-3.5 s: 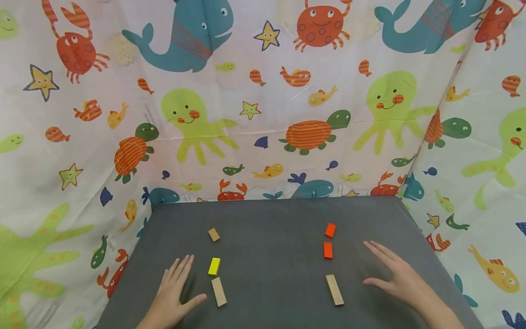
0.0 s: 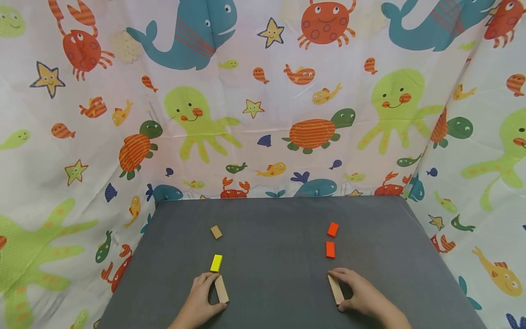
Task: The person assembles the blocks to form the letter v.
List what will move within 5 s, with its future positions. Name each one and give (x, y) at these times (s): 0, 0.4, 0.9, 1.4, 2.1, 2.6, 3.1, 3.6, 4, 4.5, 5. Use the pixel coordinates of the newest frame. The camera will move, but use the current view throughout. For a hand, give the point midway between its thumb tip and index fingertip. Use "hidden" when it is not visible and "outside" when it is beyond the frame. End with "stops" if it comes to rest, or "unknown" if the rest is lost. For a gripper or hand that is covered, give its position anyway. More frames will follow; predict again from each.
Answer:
long natural wood block: (221, 290) (223, 287) (229, 285) (234, 283) (240, 279) (245, 277) (248, 276) (253, 272) (256, 271) (260, 271) (264, 270)
long natural wood block: (335, 289) (336, 283) (333, 279) (329, 276) (319, 272) (314, 272) (309, 271) (303, 270) (299, 268) (294, 269) (290, 268)
left hand: (228, 287) (231, 284) (236, 283) (240, 281) (246, 276) (250, 273) (254, 272) (258, 269) (261, 268) (265, 268) (269, 267)
right hand: (333, 289) (332, 282) (330, 277) (326, 273) (317, 270) (311, 270) (307, 269) (301, 267) (297, 266) (293, 266) (289, 266)

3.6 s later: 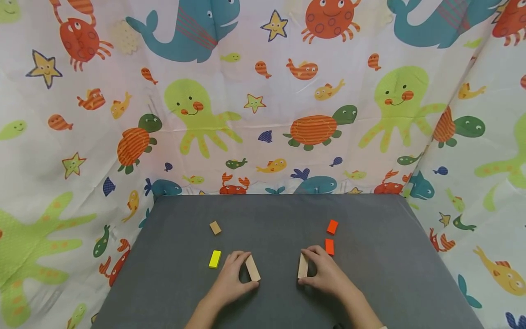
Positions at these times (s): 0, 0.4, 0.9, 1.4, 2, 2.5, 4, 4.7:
long natural wood block: (252, 269) (255, 268) (259, 267) (263, 267) (265, 266) stops
long natural wood block: (302, 267) (299, 265) (294, 266) (289, 265) (285, 265) stops
left hand: (258, 266) (260, 264) (264, 265) (268, 264) (271, 264) (273, 263) (275, 265) (287, 285)
right hand: (301, 264) (297, 263) (293, 263) (288, 263) (284, 263) (282, 263) (286, 254) (290, 250)

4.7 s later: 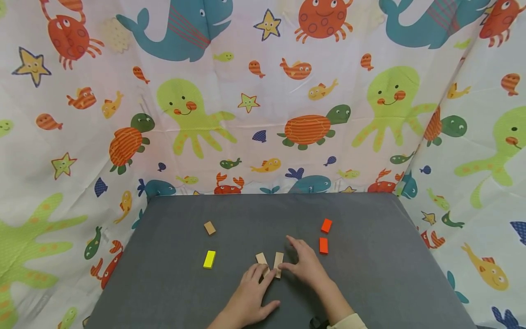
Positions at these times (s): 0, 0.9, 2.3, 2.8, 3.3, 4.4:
right hand: (284, 249) (292, 243) (320, 240) (321, 246) (322, 246) (324, 241)

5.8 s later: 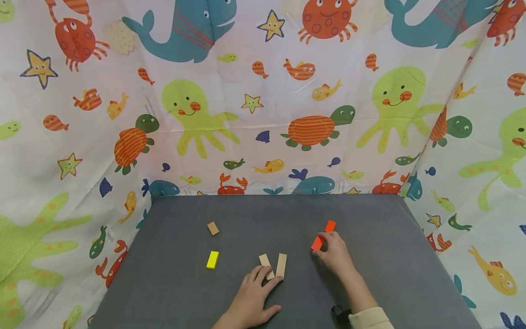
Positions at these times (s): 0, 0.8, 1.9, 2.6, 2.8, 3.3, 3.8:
small red block: (316, 244) (310, 243) (301, 241) (295, 240) (293, 239) (288, 241) (285, 243)
right hand: (317, 242) (310, 242) (301, 240) (295, 238) (293, 238) (287, 239) (284, 242)

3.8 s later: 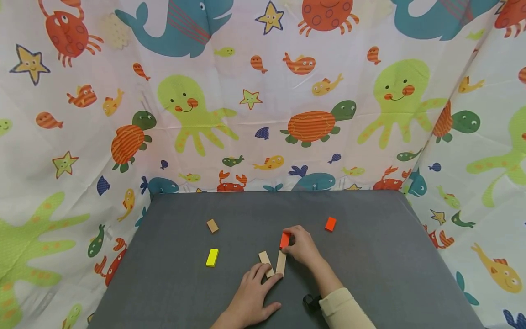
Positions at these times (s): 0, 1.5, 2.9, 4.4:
right hand: (284, 240) (283, 240) (298, 227) (313, 222)

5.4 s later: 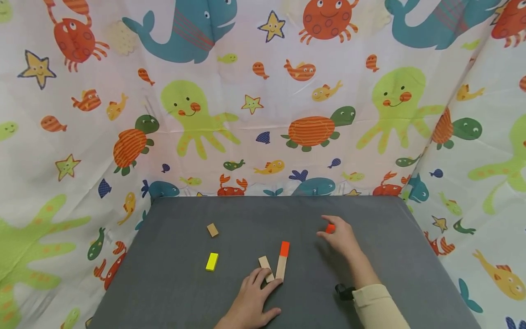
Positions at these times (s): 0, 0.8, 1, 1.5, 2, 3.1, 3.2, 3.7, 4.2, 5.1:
small red block: (330, 228) (330, 228) (330, 228) (331, 227) (330, 229) (330, 227) (329, 226) (324, 226) (319, 227) (310, 227)
right hand: (321, 223) (327, 222) (328, 223) (329, 225) (329, 227) (330, 226) (329, 225) (324, 225) (319, 225) (310, 226)

